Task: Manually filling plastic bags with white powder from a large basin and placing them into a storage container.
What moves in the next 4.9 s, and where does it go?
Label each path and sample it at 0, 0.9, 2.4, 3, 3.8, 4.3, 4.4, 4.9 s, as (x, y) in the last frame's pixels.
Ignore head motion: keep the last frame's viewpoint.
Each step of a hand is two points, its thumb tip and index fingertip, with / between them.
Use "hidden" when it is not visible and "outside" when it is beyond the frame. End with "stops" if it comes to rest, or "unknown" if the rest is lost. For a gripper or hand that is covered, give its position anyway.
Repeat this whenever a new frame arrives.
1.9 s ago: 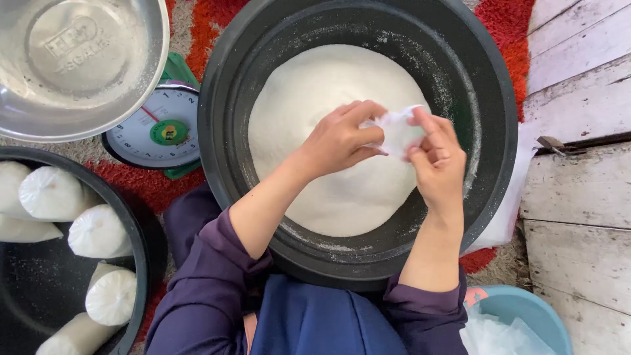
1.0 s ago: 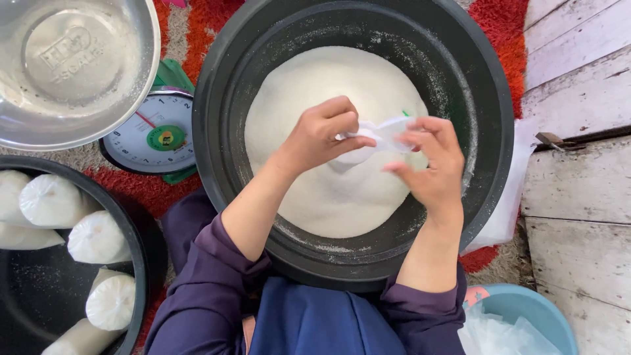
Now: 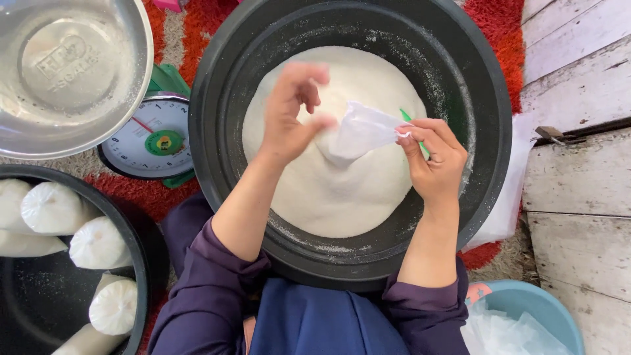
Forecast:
translucent plastic bag: (361, 132) (360, 142) (372, 148) (380, 149) (375, 144) (375, 145) (368, 145) (355, 126)
left hand: (337, 120)/(325, 78) (351, 115)/(349, 107) (364, 135)/(376, 107) (365, 135)/(379, 106) (362, 130)/(373, 100) (362, 131)/(373, 100) (363, 141)/(366, 91) (357, 101)/(371, 105)
right hand: (400, 135)/(401, 131) (396, 136)/(392, 135) (406, 129)/(407, 130) (439, 134)/(431, 139) (390, 152)/(398, 148) (380, 156)/(394, 148) (384, 150)/(394, 154) (445, 127)/(429, 109)

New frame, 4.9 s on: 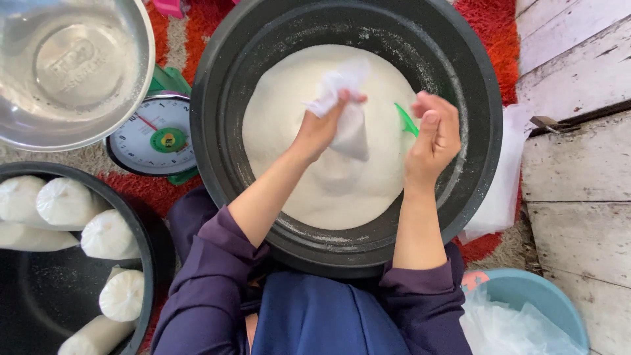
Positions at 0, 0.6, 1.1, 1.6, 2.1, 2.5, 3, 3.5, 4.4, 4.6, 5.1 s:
translucent plastic bag: (346, 116) (363, 94) (403, 101) (411, 107) (409, 107) (412, 104) (413, 107) (412, 109) (414, 111) (414, 111) (392, 106)
left hand: (346, 91)/(361, 94) (319, 78)/(345, 69) (332, 79)/(328, 67) (346, 84)/(348, 86) (343, 82)/(345, 90) (341, 80)/(346, 86) (342, 81)/(346, 87) (341, 82)/(345, 88) (342, 82)/(346, 90) (342, 81)/(346, 89) (315, 71)/(323, 75)
right hand: (432, 111)/(417, 96) (409, 100)/(385, 101) (458, 104)/(437, 97) (465, 97)/(469, 97) (466, 99)/(473, 94) (473, 103)/(478, 89) (481, 107)/(484, 89) (481, 110)/(482, 91) (488, 112)/(492, 89) (489, 111)/(488, 92) (450, 122)/(467, 93)

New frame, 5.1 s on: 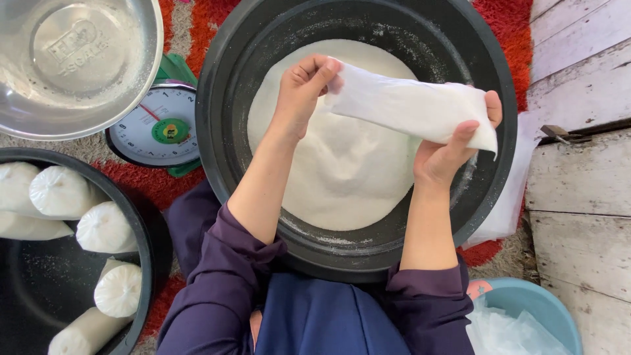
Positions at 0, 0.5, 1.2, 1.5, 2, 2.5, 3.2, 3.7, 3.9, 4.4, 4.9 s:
translucent plastic bag: (411, 106) (435, 111) (460, 122) (457, 118) (452, 114) (474, 131) (487, 139) (492, 140) (492, 139) (488, 138) (480, 134)
left hand: (333, 66)/(340, 70) (355, 80)/(362, 84) (375, 99)/(383, 101) (376, 83)/(384, 80) (369, 83)/(376, 77) (388, 110)/(396, 113) (397, 114)/(405, 116) (400, 118)/(407, 119) (398, 116)/(405, 118) (393, 111)/(399, 115) (386, 108)/(391, 113)
right hand: (472, 126)/(490, 96) (507, 130)/(521, 103) (538, 135)/(543, 109) (536, 153)/(548, 119) (529, 150)/(539, 119) (561, 149)/(554, 119) (573, 161)/(579, 126) (581, 166)/(584, 127) (581, 165)/(580, 126) (576, 163)/(572, 126) (562, 161)/(575, 123)

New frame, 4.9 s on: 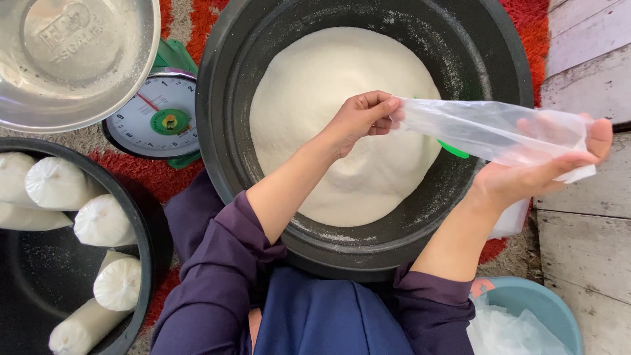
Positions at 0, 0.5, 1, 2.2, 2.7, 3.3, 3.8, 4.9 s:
translucent plastic bag: (495, 132) (458, 81) (438, 84) (440, 68) (445, 69) (467, 59) (457, 69) (462, 95)
left hand: (395, 103)/(400, 108) (366, 88)/(373, 91) (356, 84)/(363, 88) (357, 72)/(351, 71) (344, 60)/(341, 53) (364, 66)/(369, 52) (350, 52)/(360, 33) (366, 69)/(369, 32)
right hand: (583, 164)/(599, 123) (447, 106)/(545, 22) (510, 79)/(531, 59) (495, 64)/(534, 27) (527, 49)/(537, 65) (572, 44)/(563, 63) (549, 62)/(606, 22) (565, 59)/(583, 67)

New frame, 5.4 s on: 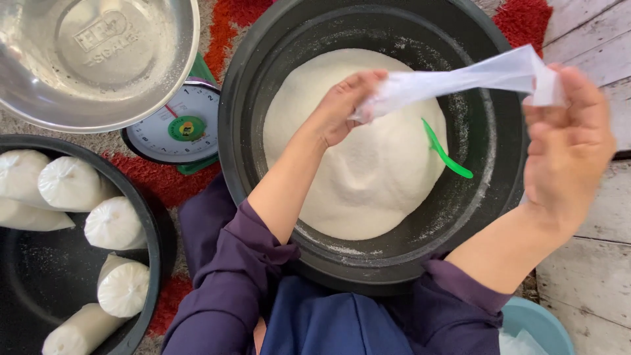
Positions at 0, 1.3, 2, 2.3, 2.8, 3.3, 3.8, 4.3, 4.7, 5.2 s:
translucent plastic bag: (458, 79) (446, 92) (444, 99) (429, 85) (436, 102) (438, 107) (445, 104) (464, 88) (466, 91) (444, 107)
left hand: (376, 81)/(384, 76) (372, 88)/(377, 64) (381, 116)/(384, 64) (339, 52)/(363, 41) (351, 67)/(359, 40) (343, 67)/(355, 50) (349, 63)/(357, 40) (377, 86)/(371, 50) (383, 93)/(386, 63) (376, 84)/(382, 68)
right hand: (533, 128)/(572, 74) (498, 98)/(495, 97) (495, 114)/(524, 89) (504, 105)/(507, 100) (514, 103)/(501, 112) (523, 104)/(509, 118) (521, 106)/(510, 116) (541, 106)/(526, 112) (549, 109)/(531, 113) (531, 107)/(562, 89)

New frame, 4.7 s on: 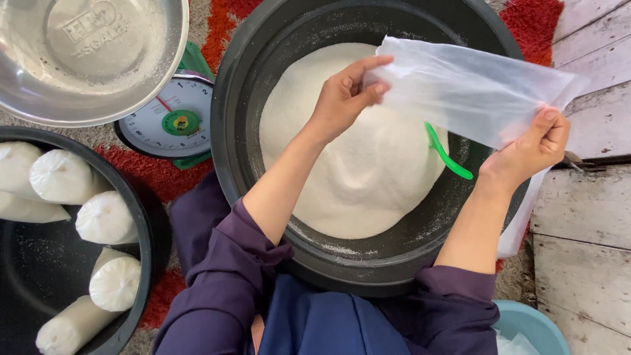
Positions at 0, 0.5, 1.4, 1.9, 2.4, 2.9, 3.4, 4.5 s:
translucent plastic bag: (469, 92) (447, 108) (447, 112) (444, 109) (444, 112) (584, 114) (553, 169) (543, 164)
left hand: (385, 92)/(388, 61) (378, 82)/(385, 66) (362, 65)/(362, 70) (353, 61)/(357, 63) (350, 59)/(355, 67) (348, 58)/(365, 71) (375, 72)/(385, 79) (381, 97)/(385, 95)
right hand: (554, 113)/(535, 116) (535, 109)/(568, 92) (530, 111)/(516, 124) (518, 114)/(508, 121) (524, 118)/(515, 120) (618, 179)/(611, 170) (556, 222)/(554, 214) (409, 115)/(414, 94)

